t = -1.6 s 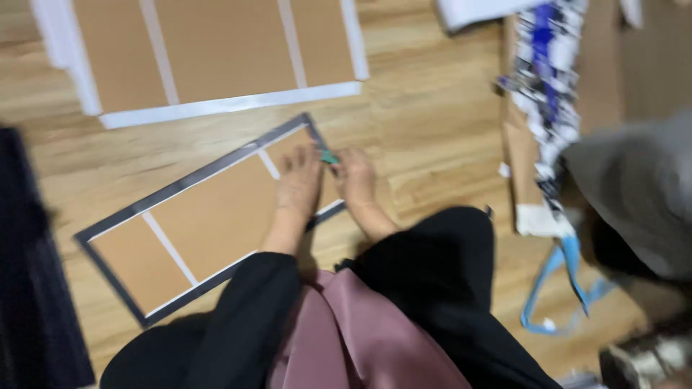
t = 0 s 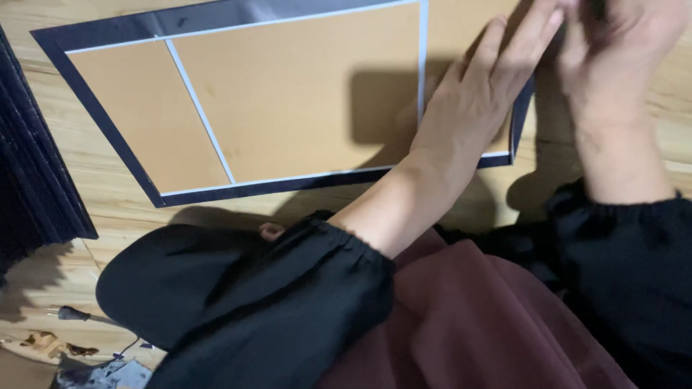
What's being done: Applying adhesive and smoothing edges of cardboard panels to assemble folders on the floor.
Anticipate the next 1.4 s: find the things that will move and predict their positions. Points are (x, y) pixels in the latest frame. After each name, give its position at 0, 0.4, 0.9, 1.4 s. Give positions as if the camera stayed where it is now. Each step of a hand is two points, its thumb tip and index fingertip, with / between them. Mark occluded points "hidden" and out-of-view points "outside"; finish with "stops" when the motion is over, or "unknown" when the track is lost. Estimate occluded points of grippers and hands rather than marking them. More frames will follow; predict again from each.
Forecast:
small green smoothing tool: hidden (504, 156) (517, 173) outside
left hand: (474, 60)/(555, 22) (464, 67)/(541, 32) (429, 149)/(422, 54) (411, 172)/(375, 67)
right hand: (564, 20)/outside (512, 161)/(518, 152) (521, 183)/(528, 175) outside

